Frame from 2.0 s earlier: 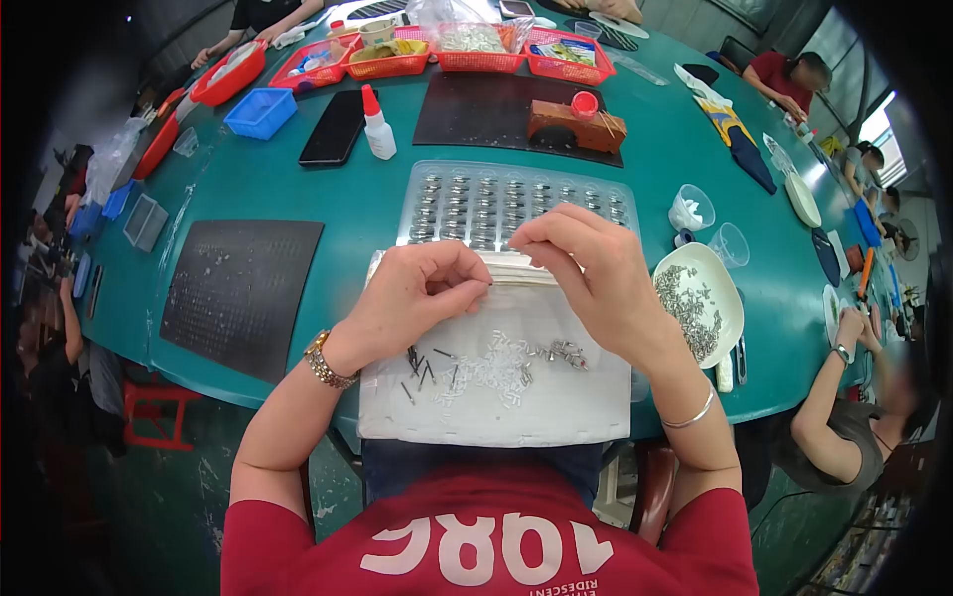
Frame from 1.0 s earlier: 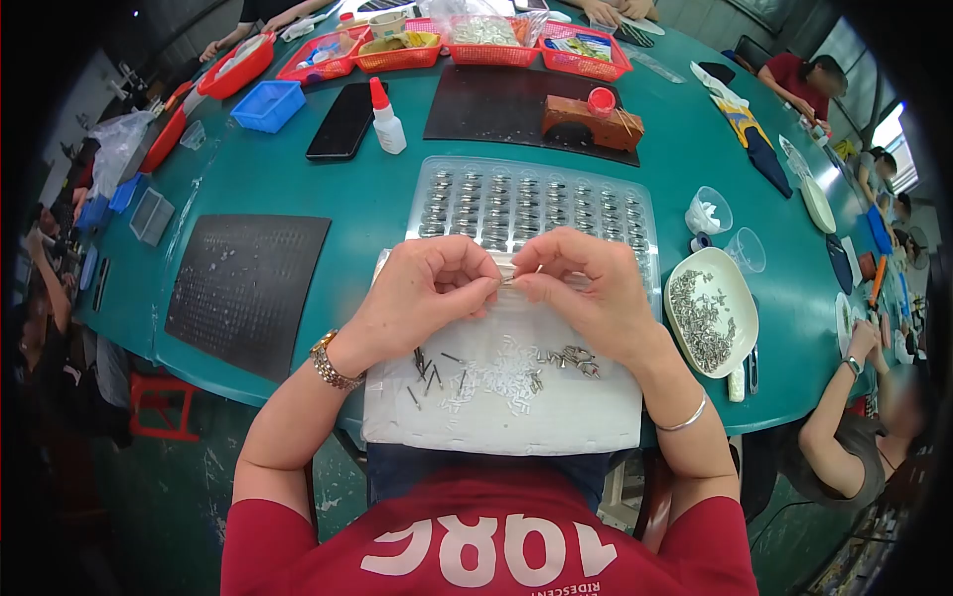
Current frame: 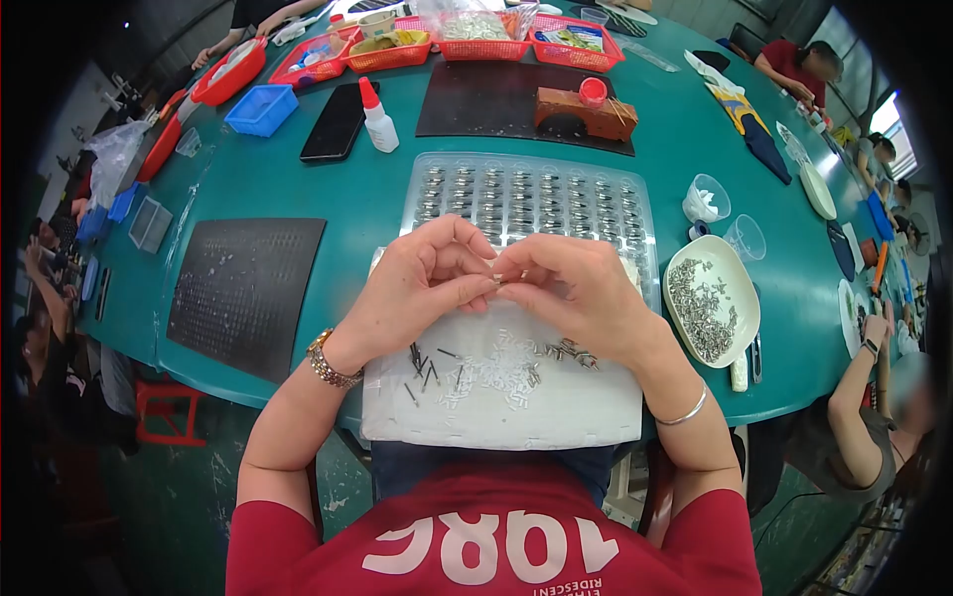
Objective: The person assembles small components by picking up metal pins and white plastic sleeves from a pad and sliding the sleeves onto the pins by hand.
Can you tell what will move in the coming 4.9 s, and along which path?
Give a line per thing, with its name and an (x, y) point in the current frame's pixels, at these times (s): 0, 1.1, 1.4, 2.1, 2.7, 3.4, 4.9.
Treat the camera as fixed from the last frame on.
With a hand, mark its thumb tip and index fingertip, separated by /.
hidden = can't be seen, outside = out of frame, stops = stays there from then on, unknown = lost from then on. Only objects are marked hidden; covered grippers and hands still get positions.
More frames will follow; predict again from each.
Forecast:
thin metal pin: hidden hidden hidden hidden hidden (483, 264) (496, 298)
left hand: (485, 280)/(486, 260) (465, 248)/(461, 206) (476, 284)/(486, 273) (442, 362)/(438, 350) (471, 284)/(497, 274) (469, 270)/(473, 266) (485, 297)/(490, 299)
right hand: (514, 288)/(514, 274) (532, 228)/(536, 224) (532, 238)/(537, 237) (516, 319)/(521, 308) (511, 324)/(521, 314) (521, 276)/(515, 269) (574, 304)/(574, 297)

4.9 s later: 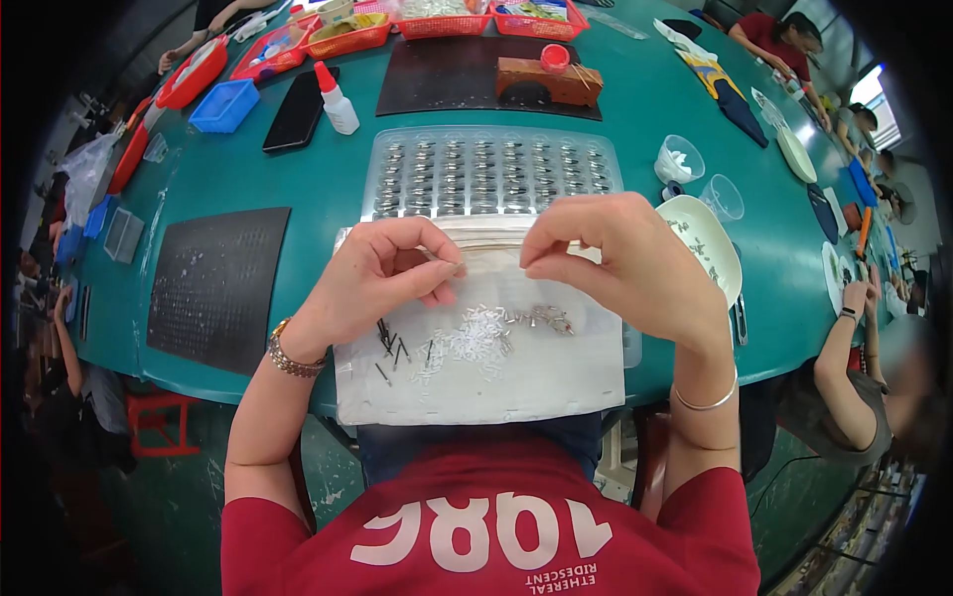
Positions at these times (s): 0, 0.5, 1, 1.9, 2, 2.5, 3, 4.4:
left hand: (448, 267)/(454, 269) (452, 277)/(459, 276) (449, 268)/(452, 272) (449, 265)/(449, 266) (449, 270)/(446, 270) (452, 280)/(450, 281) (454, 270)/(455, 264) (391, 287)/(390, 280)
right hand: (541, 267)/(540, 259) (559, 285)/(555, 278) (473, 253)/(467, 246) (479, 262)/(479, 250) (481, 264)/(484, 253) (479, 279)/(478, 265) (473, 276)/(475, 267) (504, 211)/(507, 204)

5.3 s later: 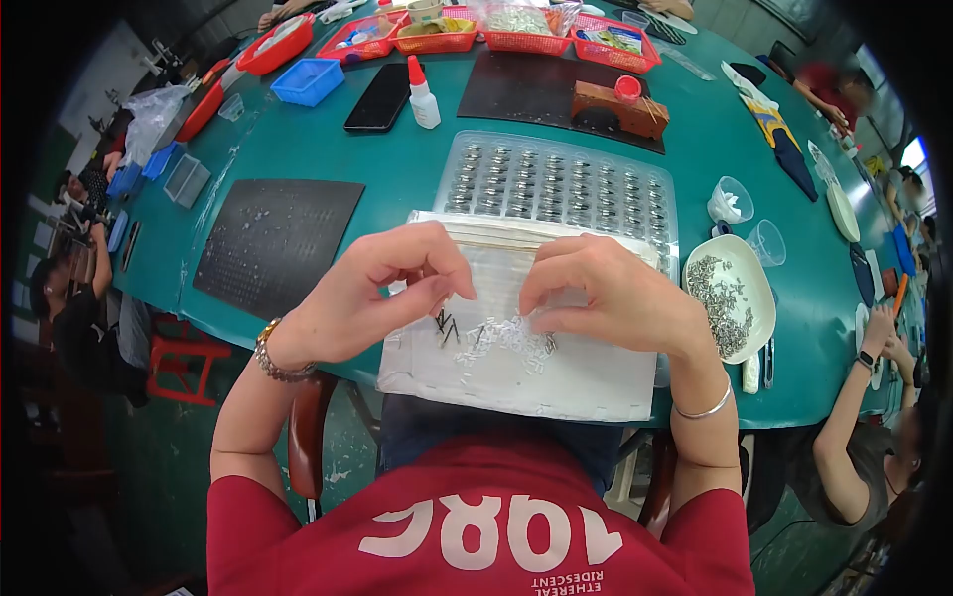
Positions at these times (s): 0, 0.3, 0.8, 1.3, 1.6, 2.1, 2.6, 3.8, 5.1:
thin metal pin: hidden (506, 259) (505, 230) (517, 253) stops
left hand: (444, 294)/(458, 298) (491, 258)/(512, 259) (488, 229)/(496, 226) (497, 253)/(500, 247) (497, 256)/(498, 250) (502, 257)/(502, 255) stops
right hand: (541, 326)/(536, 309) (534, 320)/(535, 308) (537, 292)/(534, 288) (537, 251)/(534, 254) (533, 242)/(528, 248) (527, 237)/(527, 251) (525, 236)/(526, 245) (574, 335)/(572, 326) (533, 237)/(524, 235)

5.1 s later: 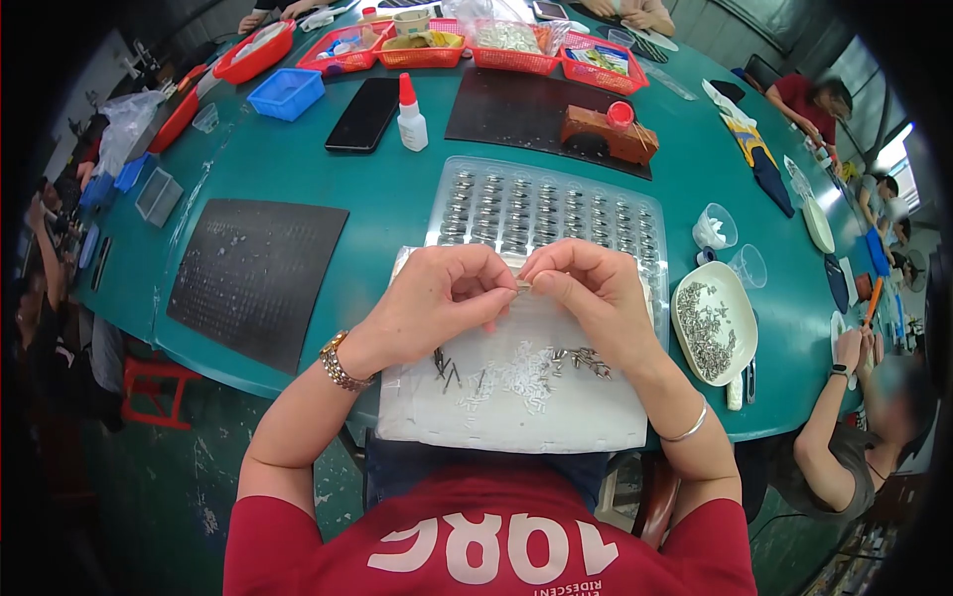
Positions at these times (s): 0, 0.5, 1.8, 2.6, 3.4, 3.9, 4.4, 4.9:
thin metal pin: hidden hidden hidden hidden hidden (459, 376) (527, 270) (528, 296)
left hand: (505, 298)/(502, 299) (507, 297)/(505, 296) (503, 299)/(516, 269) (499, 293)/(505, 288) (428, 379)/(430, 370) (441, 373)/(445, 367) (515, 274)/(521, 268) (514, 299)/(520, 296)
right hand: (537, 279)/(527, 276) (535, 282)/(535, 277) (593, 255)/(593, 253) (584, 250)/(585, 244) (587, 256)/(584, 249) (575, 276)/(575, 266) (533, 365)/(534, 354) (538, 333)/(539, 329)

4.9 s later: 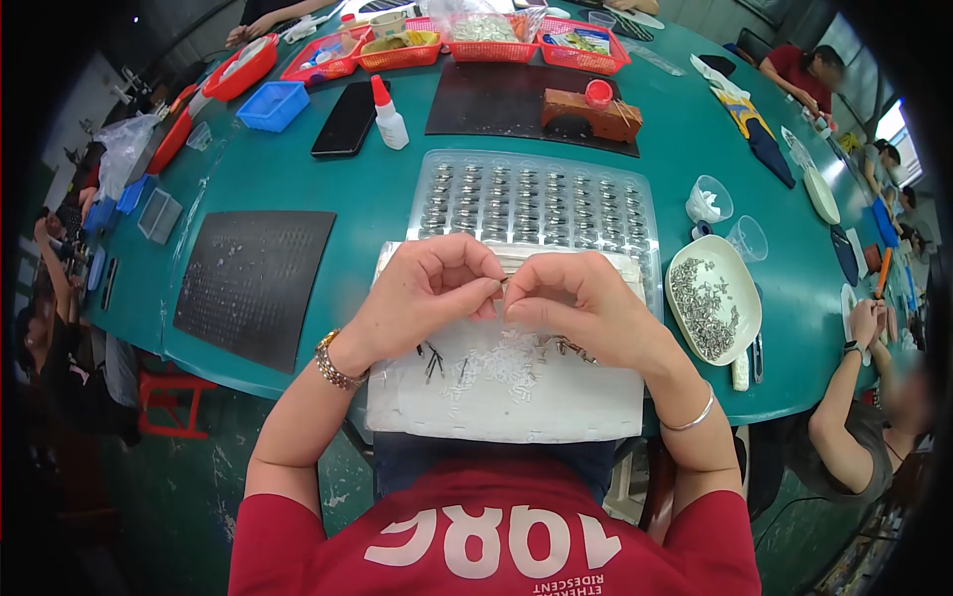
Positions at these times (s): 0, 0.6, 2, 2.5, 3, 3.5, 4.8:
thin metal pin: (503, 280) (506, 289) (507, 298) (510, 298) (510, 294) (509, 291) (503, 290)
right hand: (516, 317)/(517, 313) (520, 284)/(526, 277) (539, 362)/(537, 348) (527, 300)/(534, 286) (516, 301)/(523, 292) (527, 300)/(536, 293) (519, 301)/(525, 292)

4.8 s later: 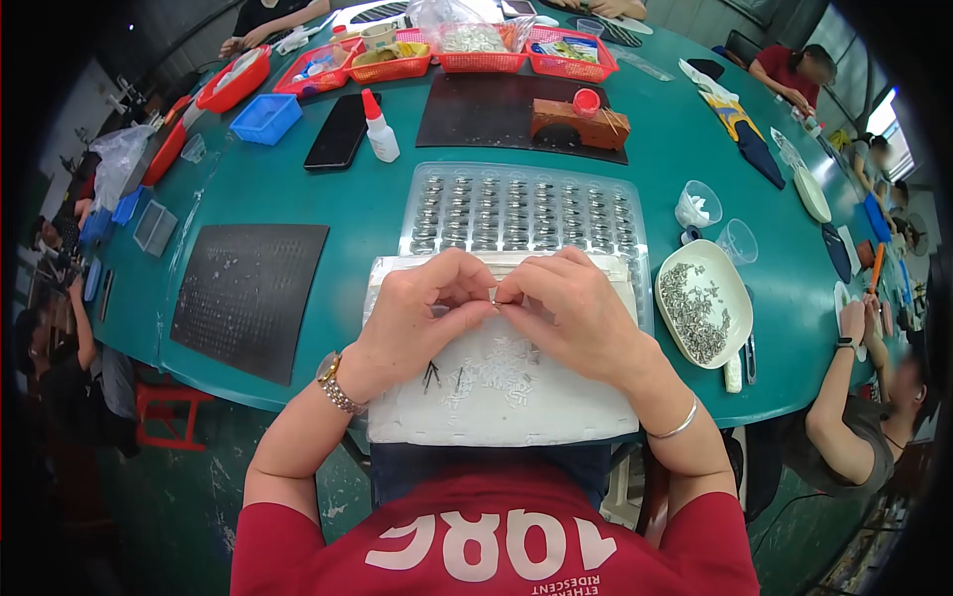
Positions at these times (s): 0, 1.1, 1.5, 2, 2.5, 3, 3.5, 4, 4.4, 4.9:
thin metal pin: hidden hidden hidden hidden hidden hidden hidden hidden (413, 359) (407, 335)
left hand: (485, 311)/(484, 289) (475, 307)/(476, 300) (479, 302)/(477, 294) (482, 311)/(480, 302) (480, 309)/(481, 297) (475, 304)/(486, 284) (481, 295)/(485, 285) (394, 365)/(397, 354) (389, 368)/(392, 358) (388, 346)/(387, 334)
right hand: (509, 311)/(515, 303) (511, 309)/(517, 307) (514, 305)/(521, 295) (514, 309)/(523, 307) (519, 303)/(527, 298) (580, 234)/(582, 231) (565, 243)/(565, 239) (561, 253)/(560, 249) (555, 262)/(557, 257) (508, 348)/(512, 338)

